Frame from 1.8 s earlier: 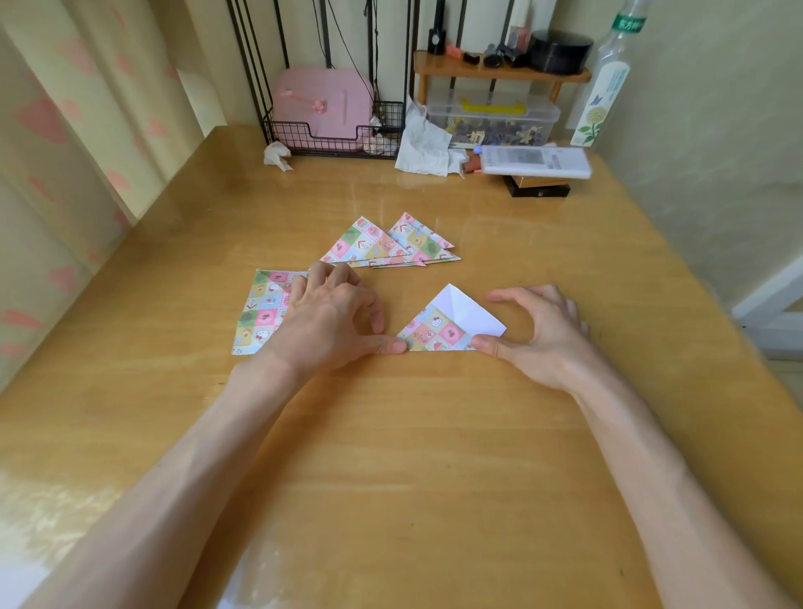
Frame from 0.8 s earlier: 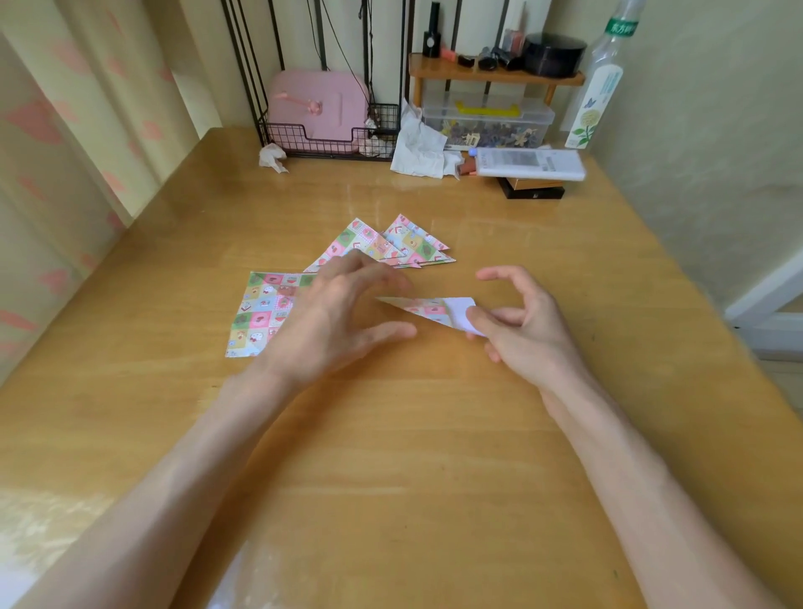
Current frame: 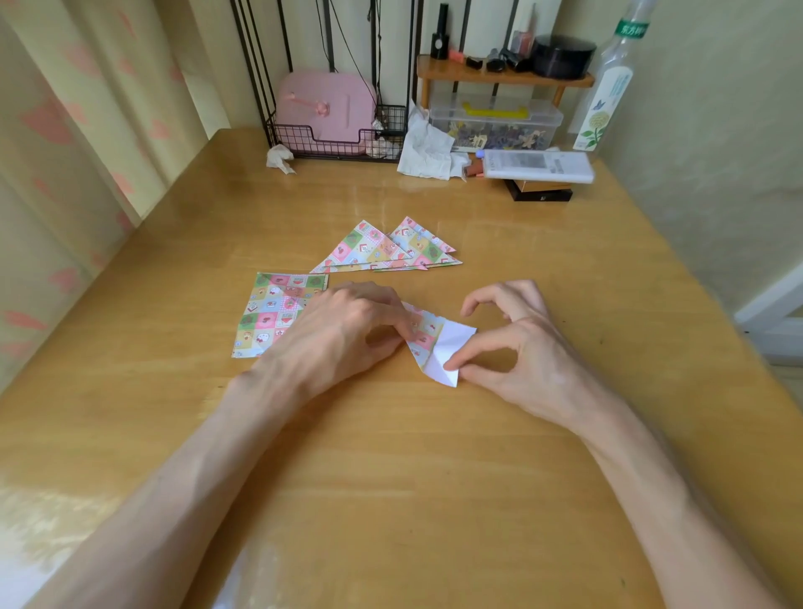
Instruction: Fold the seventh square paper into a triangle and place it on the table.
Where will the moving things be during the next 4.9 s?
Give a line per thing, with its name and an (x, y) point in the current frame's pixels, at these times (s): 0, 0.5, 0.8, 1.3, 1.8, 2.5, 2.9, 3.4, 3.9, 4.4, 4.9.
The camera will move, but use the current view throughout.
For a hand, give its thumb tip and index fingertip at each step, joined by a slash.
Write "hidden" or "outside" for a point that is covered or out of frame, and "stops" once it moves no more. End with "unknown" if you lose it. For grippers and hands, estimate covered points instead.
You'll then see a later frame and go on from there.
left hand: (399, 338)/(414, 340) (424, 359)/(427, 351) (422, 360)/(426, 354) (433, 367)/(426, 354) (426, 360)/(429, 352) (438, 365)/(431, 351) (434, 366)/(432, 351) (433, 366)/(429, 349) (443, 363)/(430, 349) stops
right hand: (454, 371)/(449, 369) (445, 374)/(441, 373) (443, 359)/(441, 363) (438, 355)/(438, 356) (435, 354)/(436, 350) (437, 352)/(435, 348) (439, 348)/(434, 347) (453, 353)/(436, 331) (454, 353)/(432, 337) (449, 352)/(433, 330) (443, 354)/(432, 328)

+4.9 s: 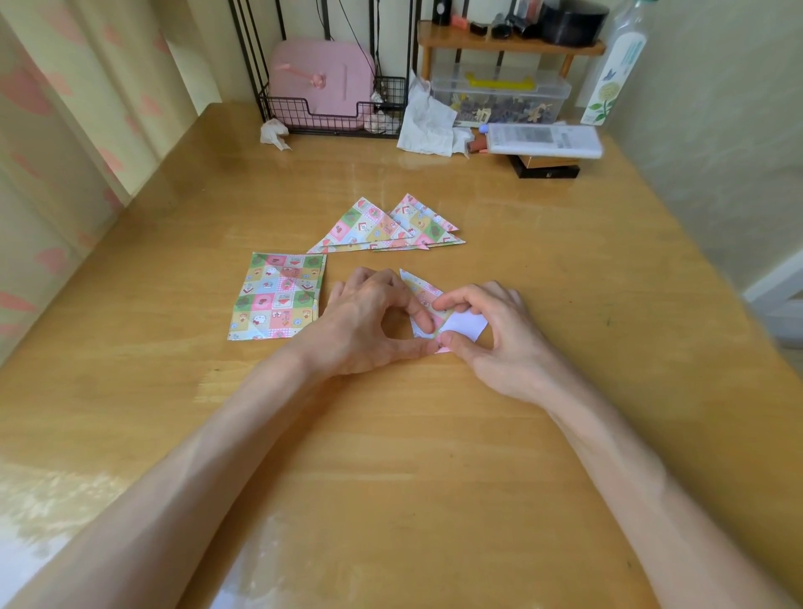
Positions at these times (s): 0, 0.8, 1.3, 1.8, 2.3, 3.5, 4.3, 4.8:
left hand: (448, 345)/(436, 328) (438, 347)/(433, 325) (442, 344)/(433, 328) (434, 349)/(435, 327) (425, 349)/(435, 327) (415, 344)/(435, 326) (445, 344)/(427, 326) (446, 343)/(426, 325)
right hand: (445, 336)/(435, 309) (440, 336)/(431, 308) (442, 335)/(429, 308) (437, 338)/(430, 307) (432, 344)/(428, 304) (420, 336)/(428, 294) (442, 334)/(434, 289) (442, 339)/(439, 284)

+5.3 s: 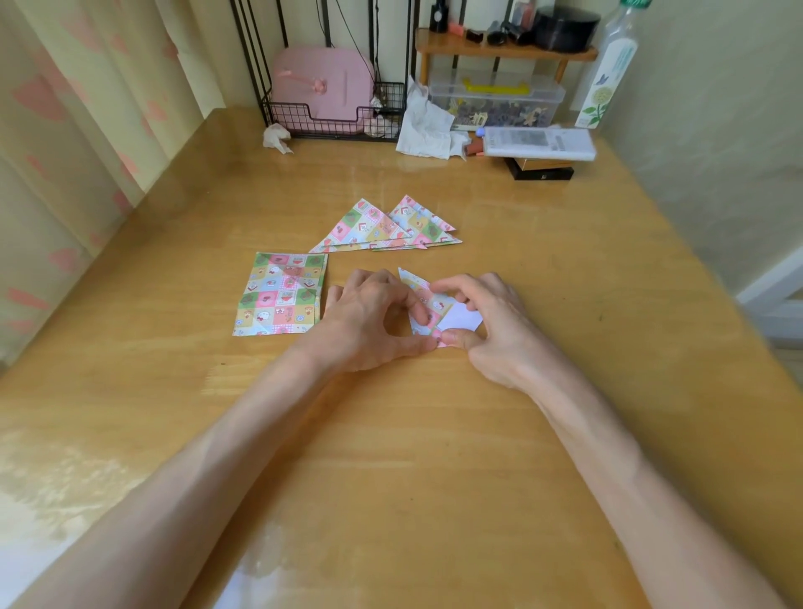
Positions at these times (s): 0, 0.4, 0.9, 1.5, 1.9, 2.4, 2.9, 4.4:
patterned origami paper: (440, 311) (445, 313) (437, 329) (432, 314) (425, 310) (424, 311) (434, 302) (431, 303)
left hand: (441, 337)/(424, 320) (442, 340)/(428, 314) (447, 337)/(437, 293) (414, 293)/(431, 268) (392, 311)/(420, 291) (415, 359)/(419, 332) (418, 338)/(415, 337) (413, 321)/(382, 315)
right hand: (442, 332)/(432, 289) (468, 299)/(465, 291) (456, 317)/(451, 296) (453, 347)/(436, 320) (441, 345)/(438, 341) (442, 345)/(438, 342) (446, 336)/(447, 340) (439, 305)/(439, 306)

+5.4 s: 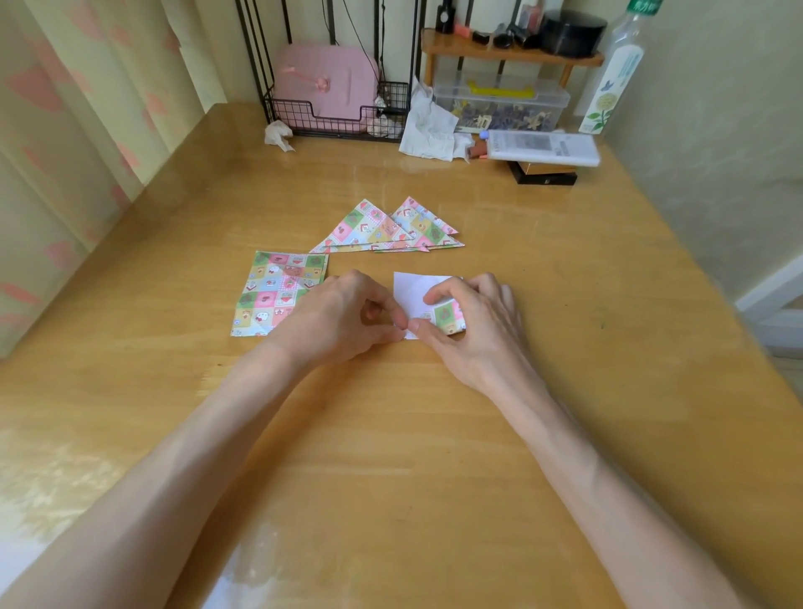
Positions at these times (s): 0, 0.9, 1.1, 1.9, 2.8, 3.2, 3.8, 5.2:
left hand: (403, 332)/(404, 328) (414, 332)/(396, 321) (408, 333)/(402, 323) (412, 332)/(401, 329) (410, 332)/(417, 327) (411, 331)/(416, 327) (410, 332)/(416, 328) (432, 324)/(400, 327)
right hand: (410, 322)/(428, 301) (410, 322)/(429, 296) (408, 323)/(429, 296) (413, 322)/(433, 287) (435, 315)/(492, 245) (442, 315)/(494, 252) (451, 316)/(489, 260) (440, 313)/(484, 262)

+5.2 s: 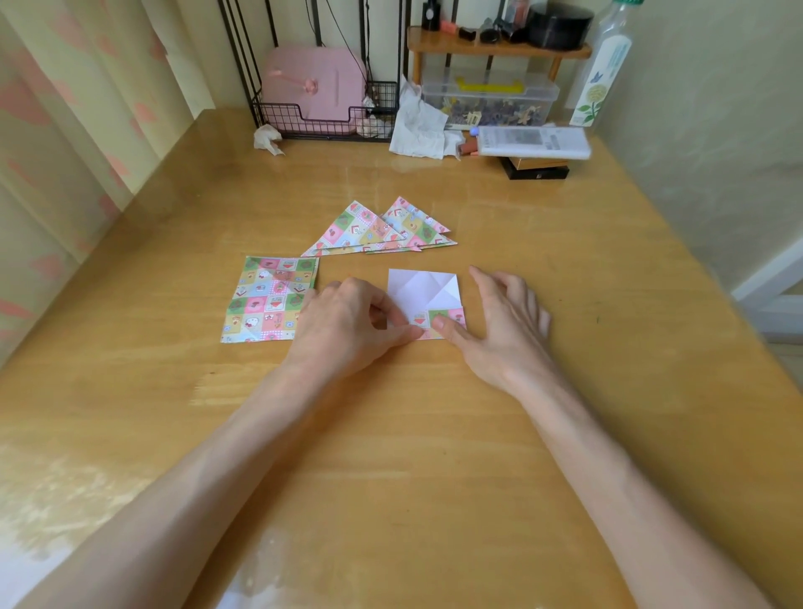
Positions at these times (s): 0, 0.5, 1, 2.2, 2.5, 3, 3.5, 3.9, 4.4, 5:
patterned origami paper: (425, 304) (426, 304) (427, 303) (426, 304) (425, 305) (424, 304) (433, 314) (442, 310) (426, 317) (431, 323)
left hand: (425, 324)/(393, 328) (412, 325)/(394, 324) (398, 332)/(395, 327) (420, 327)/(388, 325) (416, 327)/(388, 324) (416, 329)/(388, 325) (410, 330)/(388, 323) (425, 320)/(409, 279) (422, 358)/(440, 318) (419, 334)/(424, 325)
right hand: (433, 313)/(476, 260) (419, 317)/(470, 262) (407, 321)/(465, 264) (418, 319)/(468, 264) (435, 313)/(474, 264) (451, 313)/(479, 260) (435, 300)/(437, 283) (464, 295)/(467, 257) (470, 344)/(443, 294) (443, 345)/(453, 339)

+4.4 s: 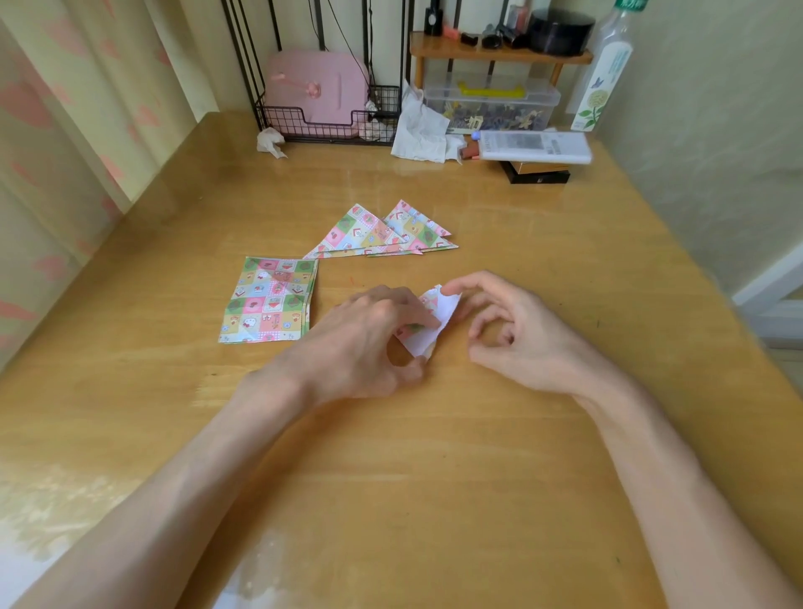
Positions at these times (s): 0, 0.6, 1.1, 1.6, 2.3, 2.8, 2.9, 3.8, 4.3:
left hand: (423, 361)/(441, 321) (420, 337)/(425, 328) (426, 321)/(386, 337) (417, 312)/(374, 342) (419, 325)/(368, 332) (419, 324)/(367, 332) (416, 325)/(369, 330) (430, 345)/(425, 310) (436, 338)/(426, 305)
right hand: (471, 347)/(444, 297) (444, 348)/(454, 343) (441, 320)/(439, 318) (440, 322)/(431, 310) (439, 323)/(431, 318) (440, 319)/(428, 314) (440, 319)/(427, 314) (427, 329)/(438, 300) (429, 328)/(439, 302)

